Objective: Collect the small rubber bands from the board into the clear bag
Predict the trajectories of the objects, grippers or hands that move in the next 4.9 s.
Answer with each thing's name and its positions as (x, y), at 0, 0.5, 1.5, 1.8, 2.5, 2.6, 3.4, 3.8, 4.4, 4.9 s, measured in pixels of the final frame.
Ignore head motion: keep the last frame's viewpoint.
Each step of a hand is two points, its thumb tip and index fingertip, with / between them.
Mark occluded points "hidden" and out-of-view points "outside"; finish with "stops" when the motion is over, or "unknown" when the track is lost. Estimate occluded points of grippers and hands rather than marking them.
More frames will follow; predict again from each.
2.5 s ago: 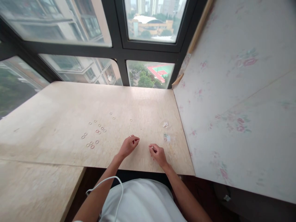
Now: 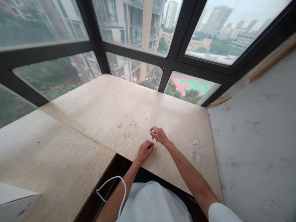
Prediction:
small rubber band: (150, 131) (195, 154) hidden hidden hidden hidden hidden hidden hidden hidden
small dark rubber band: (121, 125) (121, 125) (121, 125) (121, 125) hidden hidden (122, 126) (134, 123) (192, 148) (197, 155)
left hand: (153, 145)/(155, 145) (156, 147)/(156, 147) (156, 148)/(157, 149) (155, 150)/(156, 150) (128, 128)/(128, 127) (122, 127)/(122, 125) (122, 125)/(122, 126) (136, 123)/(134, 125) (195, 149)/(193, 149) (198, 157)/(197, 158)
right hand: (151, 132)/(150, 133) (196, 154)/(194, 156) (199, 158)/(196, 158) (184, 160)/(181, 159) (175, 163)/(173, 161) (175, 163)/(173, 161) (177, 159)/(175, 158) (179, 158)/(177, 158) (181, 157)/(178, 156) (178, 159)/(178, 164)

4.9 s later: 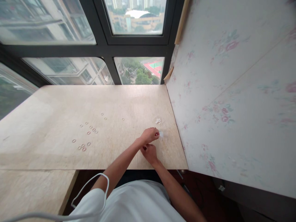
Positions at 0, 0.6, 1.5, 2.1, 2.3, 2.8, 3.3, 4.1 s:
small rubber band: (83, 146) (83, 146) (83, 146) (83, 146) (83, 146) (86, 144) (124, 136) (159, 137)
left hand: (158, 136)/(158, 137) (141, 136)/(142, 136) (110, 155)/(113, 152) (106, 157)/(109, 155) (107, 156)/(109, 154) (108, 156)/(110, 153) (108, 154)/(111, 152) (110, 153)/(112, 151)
right hand: (142, 146)/(143, 150) (141, 147)/(140, 146) (107, 149)/(109, 146) (79, 150)/(80, 147) (80, 149)/(83, 147) (83, 146)/(84, 146) (120, 138)/(124, 138) (159, 138)/(159, 139)

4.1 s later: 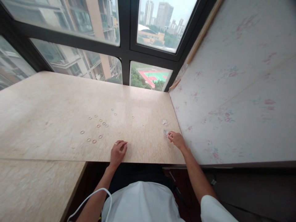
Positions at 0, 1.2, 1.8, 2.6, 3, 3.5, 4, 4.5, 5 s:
small brown rubber band: (99, 126) (99, 126) (99, 126) (99, 126) (99, 126) (99, 126) (99, 126) (99, 127) (114, 122)
left hand: (126, 145)/(127, 143) (124, 144)/(126, 143) (124, 144)/(127, 143) (109, 132)/(104, 143) (90, 121)/(86, 131) (90, 130)/(86, 132) (98, 127)/(97, 127) (100, 127)/(98, 129) (116, 120)/(113, 124)
right hand: (168, 135)/(168, 136) (151, 144)/(151, 143) (152, 142)/(152, 142) (153, 145)/(155, 149) (156, 145)/(161, 152) (155, 146)/(159, 155) (157, 145)/(161, 153) stops

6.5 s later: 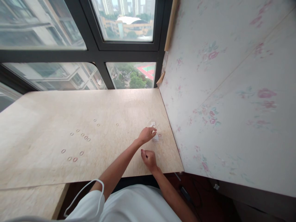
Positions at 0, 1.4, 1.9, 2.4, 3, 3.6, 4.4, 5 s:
small red rubber band: (75, 160) (75, 160) (74, 162) (80, 159) (145, 136) (159, 135) hidden hidden
left hand: (155, 132)/(156, 131) (110, 158)/(110, 160) unknown
right hand: (142, 151)/(146, 160) (75, 160)/(77, 155) (69, 167)/(74, 163) (76, 162)/(79, 161) (142, 137)/(145, 138) (159, 134)/(159, 134) (144, 154)/(146, 152) (144, 153)/(147, 151)

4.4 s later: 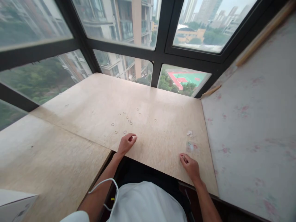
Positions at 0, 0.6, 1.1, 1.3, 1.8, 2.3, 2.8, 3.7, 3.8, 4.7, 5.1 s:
small dark rubber band: (125, 132) (124, 132) (122, 132) (122, 132) (131, 130) (180, 138) (195, 144) hidden hidden hidden hidden
left hand: (137, 138)/(137, 138) (123, 134)/(125, 134) (121, 133)/(122, 133) (121, 132)/(121, 134) (131, 131)/(130, 132) (180, 139)/(180, 140) (198, 145)/(196, 144) (190, 140)/(191, 138) (183, 138)/(183, 136) (140, 140)/(142, 140) (139, 141)/(141, 140)
right hand: (180, 155)/(179, 154) (179, 155)/(179, 153) (179, 155)/(179, 153) (179, 155)/(179, 153) (180, 154)/(179, 154) (183, 154)/(180, 153) (185, 153)/(181, 151) (184, 153)/(181, 152) (184, 153)/(181, 152) (145, 130)/(146, 129) (126, 122)/(129, 121)

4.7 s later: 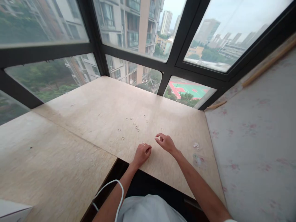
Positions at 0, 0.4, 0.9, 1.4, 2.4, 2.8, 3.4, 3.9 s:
small dark rubber band: (136, 128) (136, 128) (135, 128) (142, 129) (203, 158) (202, 158) hidden hidden
left hand: (150, 149)/(152, 149) (149, 150)/(151, 149) (149, 150)/(151, 150) (149, 150)/(151, 149) (153, 148)/(153, 147) (153, 148)/(153, 147) (147, 144)/(147, 143) (118, 131)/(117, 129)
right hand: (156, 139)/(156, 138) (136, 129)/(138, 127) (135, 128)/(137, 128) (142, 129)/(143, 131) (207, 158)/(206, 160) (205, 158)/(205, 158) (192, 170)/(189, 169) (190, 170)/(188, 168)

